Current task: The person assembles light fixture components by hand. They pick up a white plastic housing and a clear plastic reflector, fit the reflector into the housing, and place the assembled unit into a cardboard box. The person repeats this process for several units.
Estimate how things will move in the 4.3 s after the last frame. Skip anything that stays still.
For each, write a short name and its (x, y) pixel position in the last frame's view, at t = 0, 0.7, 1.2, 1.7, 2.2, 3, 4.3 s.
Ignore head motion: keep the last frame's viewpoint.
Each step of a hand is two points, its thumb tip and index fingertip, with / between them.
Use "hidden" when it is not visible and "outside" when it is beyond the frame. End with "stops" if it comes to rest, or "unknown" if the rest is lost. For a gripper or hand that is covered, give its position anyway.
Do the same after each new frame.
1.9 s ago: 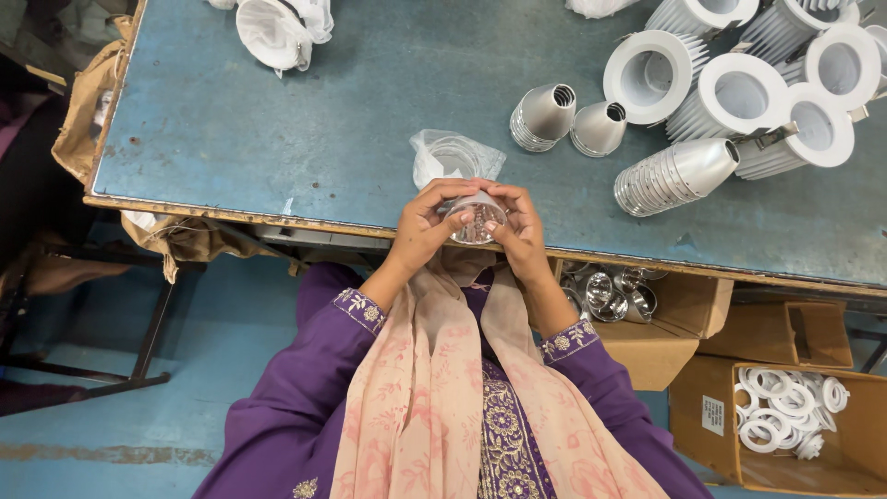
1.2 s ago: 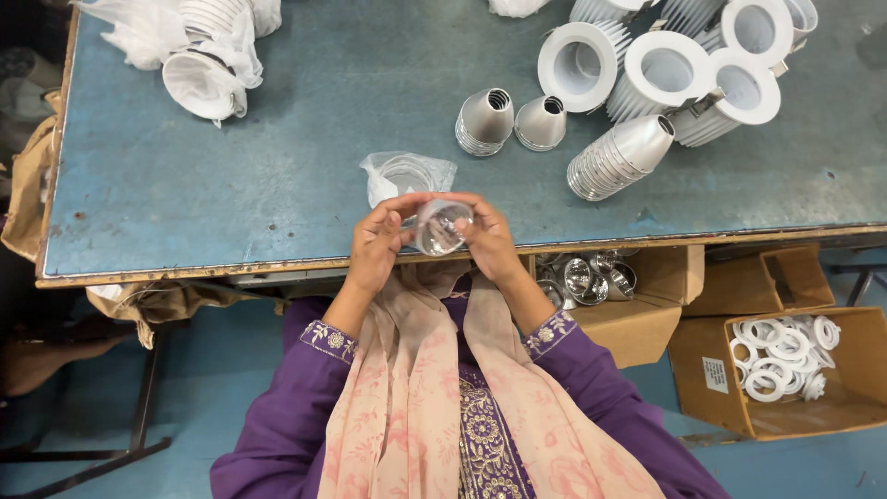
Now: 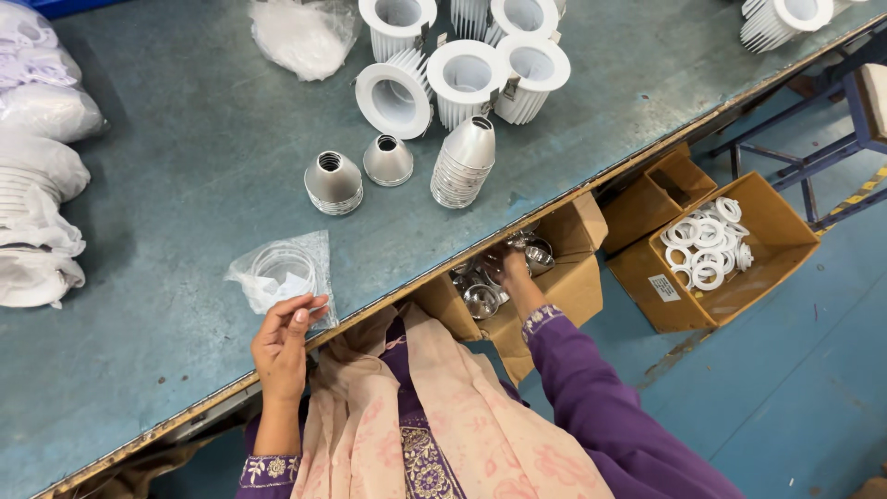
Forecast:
clear round lens: hidden hidden hidden hidden hidden (247, 259) (209, 309)
clear plastic bag of lenses: (283, 274) (283, 274) (286, 287) (280, 285) (301, 275) (287, 289) (251, 306)
left hand: (301, 311)/(308, 297) (284, 290)/(278, 271) (286, 336)/(287, 324) (257, 320)/(252, 301) (311, 285)/(279, 240) (271, 265)/(234, 234) (187, 323)/(189, 283)
right hand: (504, 238)/(489, 237) (436, 311)/(433, 306) (329, 317)/(326, 307) (298, 375)/(271, 343) (310, 379)/(283, 356) (313, 381)/(284, 359) (384, 184)/(394, 145)

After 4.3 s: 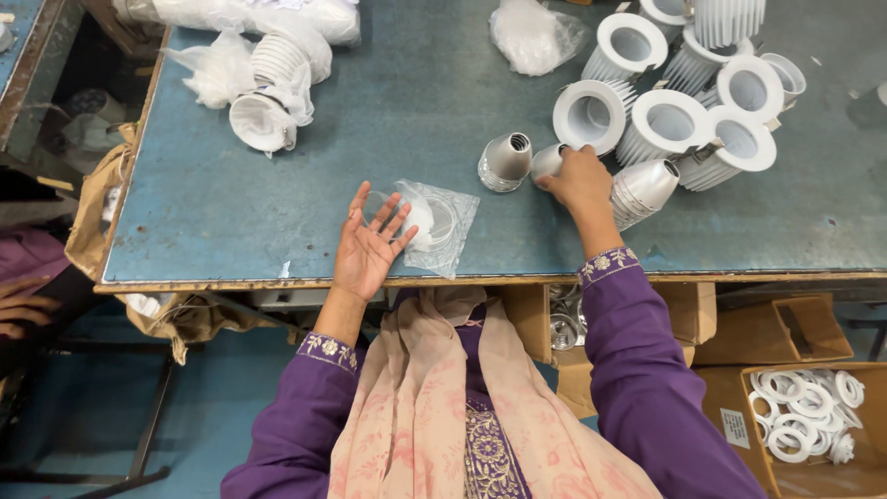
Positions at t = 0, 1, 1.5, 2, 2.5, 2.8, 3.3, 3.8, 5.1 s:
silver reflector cone: (549, 164) (536, 195) (490, 223) (494, 218) (498, 219) (485, 223) (463, 241) (457, 227) (452, 231)
short stack of silver cones: (547, 166) (534, 199) stops
clear round lens: (371, 211) (384, 210) (402, 226) (416, 236) (446, 243) (428, 222) (433, 243) (434, 230) (433, 233)
left hand: (357, 211)/(366, 184) (361, 214)/(373, 184) (385, 231)/(393, 193) (404, 220)/(411, 222) (454, 262)/(454, 213) (431, 250)/(429, 199) (442, 264)/(428, 208) stops
right hand: (537, 183)/(561, 155) (535, 203)/(553, 189) (507, 224)/(503, 224) (513, 224)/(491, 214) (516, 226)/(495, 215) (515, 231)/(496, 227) (478, 236)/(481, 236) (476, 240)/(480, 236) (467, 234)/(467, 237)

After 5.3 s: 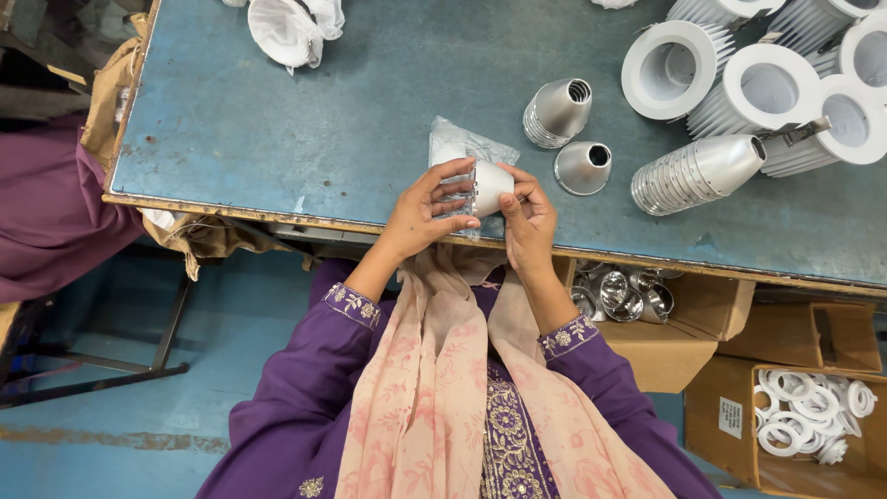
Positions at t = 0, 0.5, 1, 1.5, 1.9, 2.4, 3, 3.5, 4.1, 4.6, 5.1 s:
silver reflector cone: (491, 189) (488, 189) (488, 192) (488, 196) (487, 196) (485, 195) (473, 213) (475, 219) (477, 223) (460, 209) (456, 211)
clear round lens: (470, 189) (468, 189) (468, 192) (468, 196) (467, 196) (466, 197) (465, 219) (473, 228) (476, 231) (459, 220) (455, 218)
left hand: (474, 226)/(469, 161) (474, 226)/(468, 161) (474, 229)/(469, 163) (472, 236)/(466, 161) (472, 239)/(468, 163) (471, 237)/(468, 166) (480, 242)/(486, 201) (471, 242)/(475, 193) (475, 242)/(475, 198) (457, 218)/(462, 190) (456, 210)/(462, 191)
right hand: (506, 195)/(506, 197) (503, 194)/(503, 197) (503, 197)/(502, 201) (501, 204)/(502, 208) (499, 204)/(501, 208) (499, 203)/(499, 207) (465, 223)/(487, 185) (471, 233)/(480, 201) (482, 229)/(479, 207) (469, 226)/(481, 190) (465, 226)/(474, 192)

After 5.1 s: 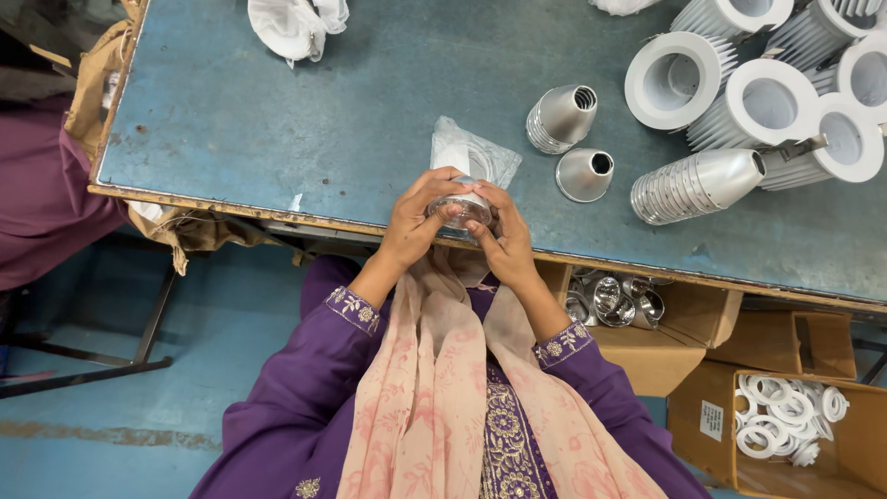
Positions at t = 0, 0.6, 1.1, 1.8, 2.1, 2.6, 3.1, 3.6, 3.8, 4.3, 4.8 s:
silver reflector cone: (460, 209) (466, 218) (470, 219) (563, 287) (602, 277) hidden hidden hidden hidden hidden hidden
clear round lens: (459, 216) (466, 221) (470, 223) (560, 287) hidden hidden hidden hidden hidden hidden hidden
clear round lens: hidden hidden hidden hidden hidden hidden hidden (462, 159) (452, 145) (460, 194) (456, 186)
left hand: (460, 208)/(467, 189) (469, 214)/(472, 190) (475, 214)/(473, 198) (467, 186)/(468, 183) (469, 188)/(469, 184) (477, 192)/(477, 168) (471, 197)/(467, 136) (476, 191)/(468, 131) (476, 172)/(451, 110) (459, 186)/(474, 147) (446, 180)/(468, 147)
right hand: (468, 224)/(478, 190) (478, 220)/(483, 198) (482, 216)/(481, 203) (577, 272)/(568, 268) (627, 280)/(621, 274) (614, 277)/(610, 266) (551, 286)/(549, 274) (575, 228)/(584, 210) (589, 182)/(621, 159) (592, 177)/(606, 174) (578, 186)/(608, 176)

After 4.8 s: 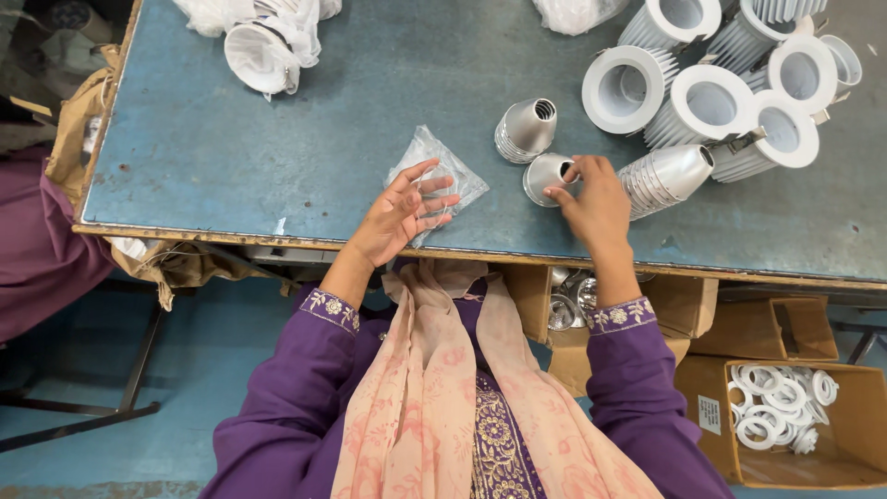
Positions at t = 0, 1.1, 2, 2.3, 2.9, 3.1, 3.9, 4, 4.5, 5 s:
silver reflector cone: (549, 179) (465, 206) (462, 205) (461, 206) (466, 202) (462, 203) (460, 203) (459, 203) (459, 202) (451, 215)
clear round lens: (427, 197) (442, 206) (440, 204) (440, 205) (443, 202) (441, 203) (439, 202) (438, 202) (441, 203) (447, 221)
left hand: (416, 191)/(436, 160) (449, 234)/(446, 181) (444, 232)/(440, 176) (442, 233)/(442, 180) (443, 234)/(442, 181) (444, 234)/(442, 181) (445, 233)/(441, 182) (445, 233)/(441, 179) (448, 232)/(443, 179) (461, 249)/(463, 212)
right hand: (545, 189)/(572, 178) (469, 224)/(483, 218) (463, 232)/(480, 224) (462, 235)/(479, 228) (473, 219)/(478, 218) (470, 219)/(477, 221) (467, 217)/(471, 219) (467, 217)/(471, 218) (469, 218)/(472, 220) (453, 240)/(465, 189)

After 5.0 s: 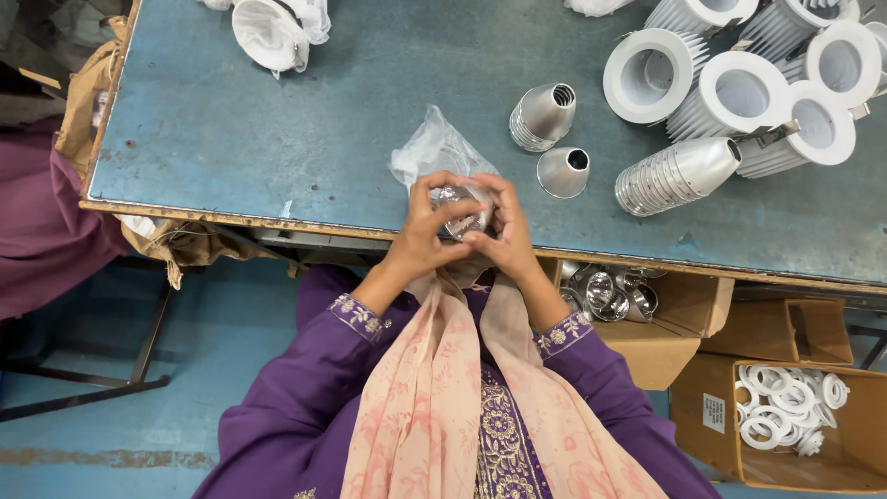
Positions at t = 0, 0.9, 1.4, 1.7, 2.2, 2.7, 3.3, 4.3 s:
silver reflector cone: (464, 208) (482, 218) (483, 222) (463, 206) (456, 201) (460, 208) (519, 290) hidden
clear round lens: (460, 213) (481, 225) (482, 227) (463, 214) (457, 210) (460, 215) (519, 291) hidden
left hand: (473, 243)/(477, 205) (475, 237)/(477, 190) (478, 237)/(478, 196) (459, 208)/(465, 183) (461, 209)/(464, 191) (459, 203)/(462, 180) (457, 192)/(465, 166) (447, 180)/(450, 170)
right hand: (465, 234)/(480, 181) (484, 224)/(484, 209) (491, 217)/(487, 204) (482, 212)/(487, 189) (470, 216)/(475, 185) (475, 218)/(477, 185) (530, 277)/(518, 264) (595, 269)/(587, 262)

